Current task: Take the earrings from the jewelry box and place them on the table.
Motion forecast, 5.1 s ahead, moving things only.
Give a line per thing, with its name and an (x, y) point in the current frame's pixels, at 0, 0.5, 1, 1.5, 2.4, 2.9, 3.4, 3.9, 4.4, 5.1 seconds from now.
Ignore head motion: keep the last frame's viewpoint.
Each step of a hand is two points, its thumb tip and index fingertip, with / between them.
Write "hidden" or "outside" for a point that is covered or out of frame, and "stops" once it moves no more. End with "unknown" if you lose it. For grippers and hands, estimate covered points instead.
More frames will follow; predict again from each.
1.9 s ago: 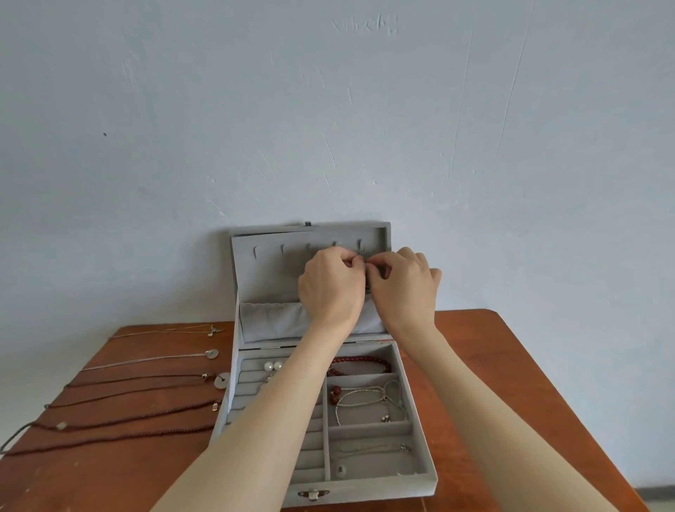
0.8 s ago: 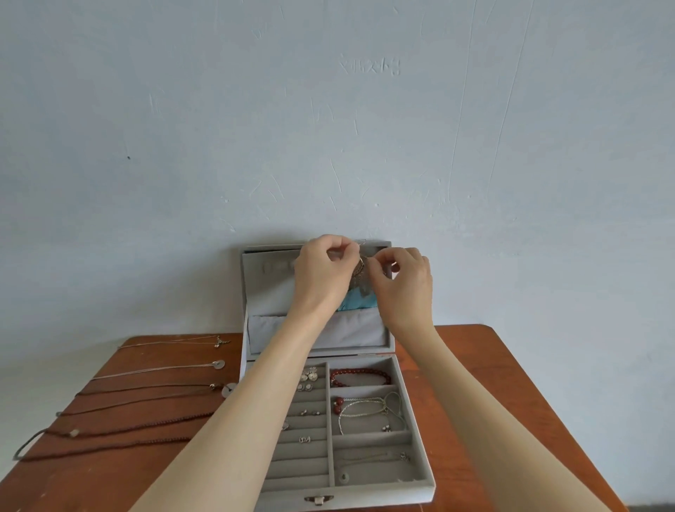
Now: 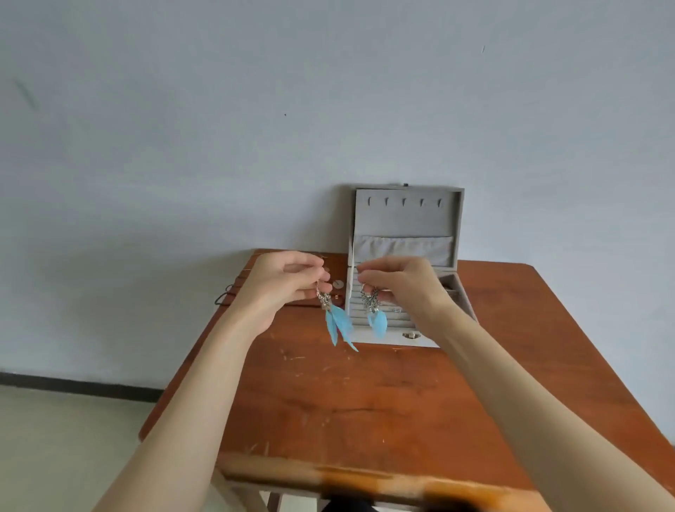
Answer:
blue feather earring: (334, 317) (251, 359) (224, 376) (225, 345) (220, 347) stops
blue feather earring: (376, 315) (304, 359) (269, 392) (256, 348) (251, 343) stops
large pearl stud earring: (369, 278) (369, 278) (369, 278) (369, 278) hidden hidden (368, 279) (368, 279) (344, 264) (283, 313)
large pearl stud earring: (376, 279) (376, 279) (376, 279) (376, 279) (376, 279) (376, 279) (375, 279) (374, 281) (369, 269) (294, 315)
left hand: (322, 271)/(324, 266) (251, 307)/(254, 313) (228, 326)/(232, 328) (246, 299)/(245, 300) (290, 284)/(294, 282) (369, 269)/(371, 265) (369, 274)/(367, 268) (370, 274)/(366, 269) (344, 265)/(346, 262) (286, 313)/(286, 309)
right hand: (360, 277)/(356, 272) (290, 318)/(294, 325) (249, 343)/(253, 347) (252, 306)/(254, 311) (311, 288)/(309, 291) (381, 270)/(376, 268) (376, 271)/(372, 268) (374, 272)/(374, 274) (368, 266)/(369, 267) (290, 309)/(289, 306)

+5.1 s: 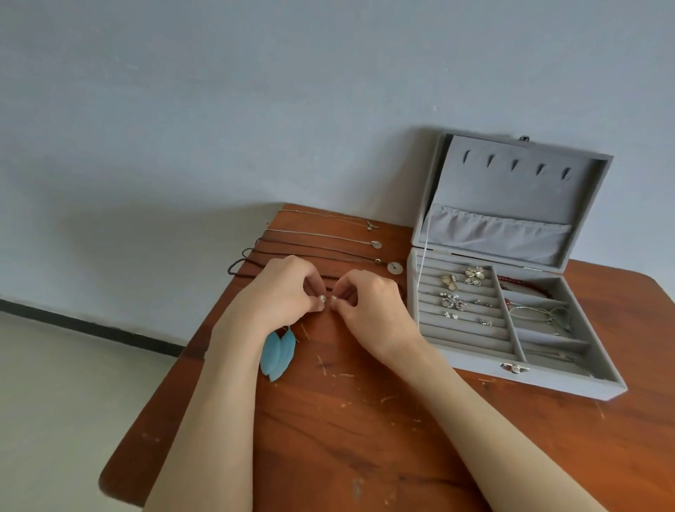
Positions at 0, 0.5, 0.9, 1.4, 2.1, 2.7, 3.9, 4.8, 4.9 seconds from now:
flower cluster earring: (470, 273) (470, 273) (470, 273) (470, 273) (470, 274) (475, 265) (367, 298) hidden hidden
flower cluster earring: (479, 274) (479, 274) (479, 274) (479, 274) (479, 276) (480, 271) (375, 301) hidden hidden
left hand: (327, 300)/(328, 294) (325, 293)/(328, 288) (339, 259)/(349, 247) (471, 251)/(475, 249) (473, 265)/(475, 259) (473, 262)/(478, 260) (374, 280)/(374, 285) (457, 260)/(455, 259) (458, 266)/(455, 261)
right hand: (333, 294)/(331, 290) (333, 295)/(327, 292) (381, 276)/(375, 267) (481, 269)/(474, 260) (481, 271)/(479, 270) (480, 269)/(474, 269) (375, 288)/(370, 287) (465, 265)/(454, 261) (463, 266)/(450, 258)

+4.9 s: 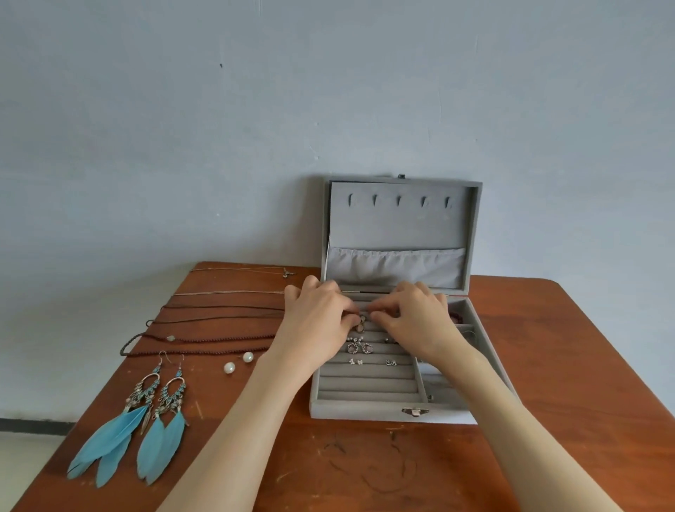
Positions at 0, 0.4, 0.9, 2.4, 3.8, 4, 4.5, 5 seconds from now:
cream teardrop earring: (360, 324) (352, 324) (353, 313) (222, 396) stops
cream teardrop earring: (365, 322) (358, 328) (365, 321) (237, 401) (235, 396) stops
small bead stud earring: (379, 319) (379, 319) (379, 319) (379, 319) (379, 319) (380, 319) (379, 319) (363, 312)
left hand: (363, 306)/(364, 300) (354, 308)/(359, 307) (349, 302)/(350, 306) (225, 370)/(234, 365) (378, 316)/(389, 302) (379, 317)/(385, 307) (374, 316)/(379, 317) (363, 313)/(370, 313)
right hand: (369, 304)/(359, 297) (358, 315)/(357, 315) (368, 309)/(370, 312) (244, 375)/(234, 382) (390, 319)/(372, 307) (388, 317)/(380, 310) (383, 316)/(378, 310) (389, 318)/(383, 321)

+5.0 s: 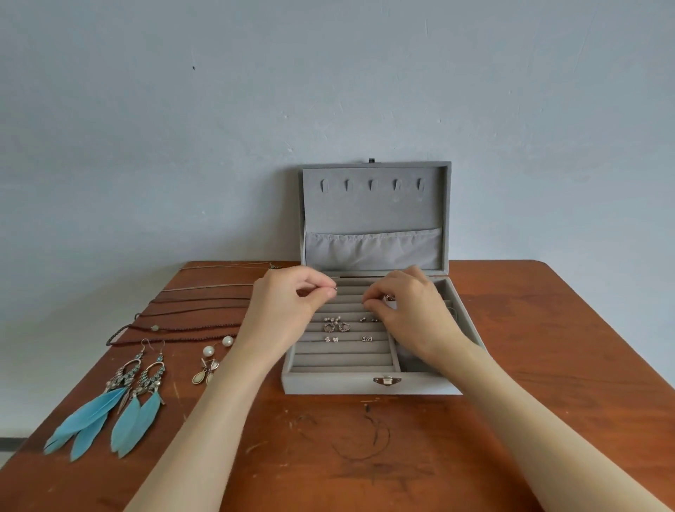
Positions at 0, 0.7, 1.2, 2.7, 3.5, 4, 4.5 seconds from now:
small bead stud earring: (335, 289) (246, 356) (244, 362) hidden hidden (244, 363) hidden
small bead stud earring: (365, 302) (255, 356) (261, 359) hidden hidden (255, 361) (255, 361)
silver drop earring: (329, 325) hidden hidden (331, 326) (327, 323) (255, 343) (175, 408)
silver drop earring: (343, 325) hidden hidden (342, 326) (337, 323) (311, 338) (225, 411)
left hand: (336, 290)/(341, 288) (250, 346)/(251, 349) (252, 346)/(248, 356) (328, 312)/(335, 307) (322, 312)/(328, 311) (248, 323)/(257, 330) (160, 399)/(169, 406)
right hand: (365, 298)/(360, 301) (251, 348)/(244, 350) (256, 341)/(247, 346) (341, 307)/(329, 305) (342, 304)/(336, 307) (315, 317)/(309, 320) (247, 375)/(228, 382)

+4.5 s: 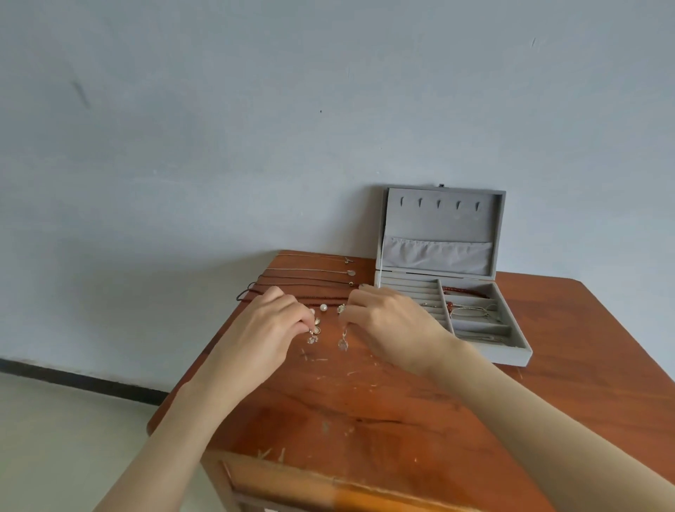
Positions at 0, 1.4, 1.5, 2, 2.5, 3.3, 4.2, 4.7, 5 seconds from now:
silver drop earring: (313, 335) (301, 340) stops
silver drop earring: (344, 341) (319, 348) (320, 348) (320, 346) (320, 346) (320, 346) hidden hidden hidden
tiny dark stud earring: (424, 304) (424, 304) (424, 304) hidden hidden (429, 308) (408, 303) (336, 345) (342, 342)
tiny dark stud earring: (432, 305) (432, 305) (432, 305) hidden hidden (432, 309) (432, 303) (350, 341) (348, 341)
left hand: (303, 328)/(310, 332) (302, 331)/(309, 332) (303, 333)/(311, 334) (340, 315)/(349, 312) (411, 299)/(415, 294) (432, 305)/(428, 304) (410, 294)/(411, 301) (339, 337)/(339, 340) (343, 332)/(342, 333)
right hand: (357, 322)/(344, 325) (320, 331)/(314, 332) (320, 330)/(315, 331) (368, 304)/(362, 305) (434, 298)/(427, 297) (432, 301)/(429, 303) (434, 295)/(431, 300) (354, 346)/(357, 346) (350, 342)/(352, 344)

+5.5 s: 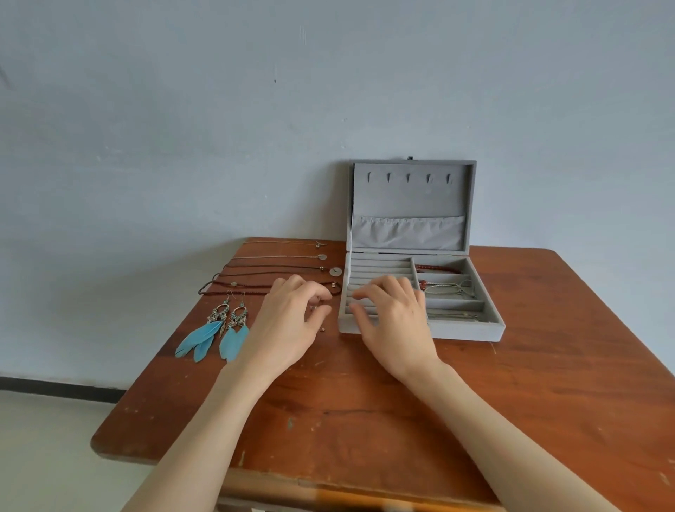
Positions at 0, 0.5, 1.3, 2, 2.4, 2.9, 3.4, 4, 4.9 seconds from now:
small white stud earring: (371, 296) (371, 296) (368, 300) (308, 345) (315, 356) (317, 361) hidden hidden hidden
small white stud earring: (377, 297) (377, 297) (374, 299) (321, 343) (320, 356) (321, 358) hidden hidden hidden
left hand: (328, 302)/(332, 289) (369, 291)/(376, 280) (369, 291)/(367, 290) (311, 337)/(311, 336) (318, 344)/(319, 343) (315, 333)/(321, 328) (383, 292)/(385, 281) (402, 294)/(401, 289) (399, 293)/(399, 292)
right hand: (353, 303)/(356, 296) (383, 284)/(379, 277) (375, 287)/(372, 289) (325, 343)/(323, 341) (319, 344)/(314, 342) (339, 338)/(331, 332) (413, 289)/(406, 289) (408, 292)/(401, 289) (407, 291)/(399, 288)

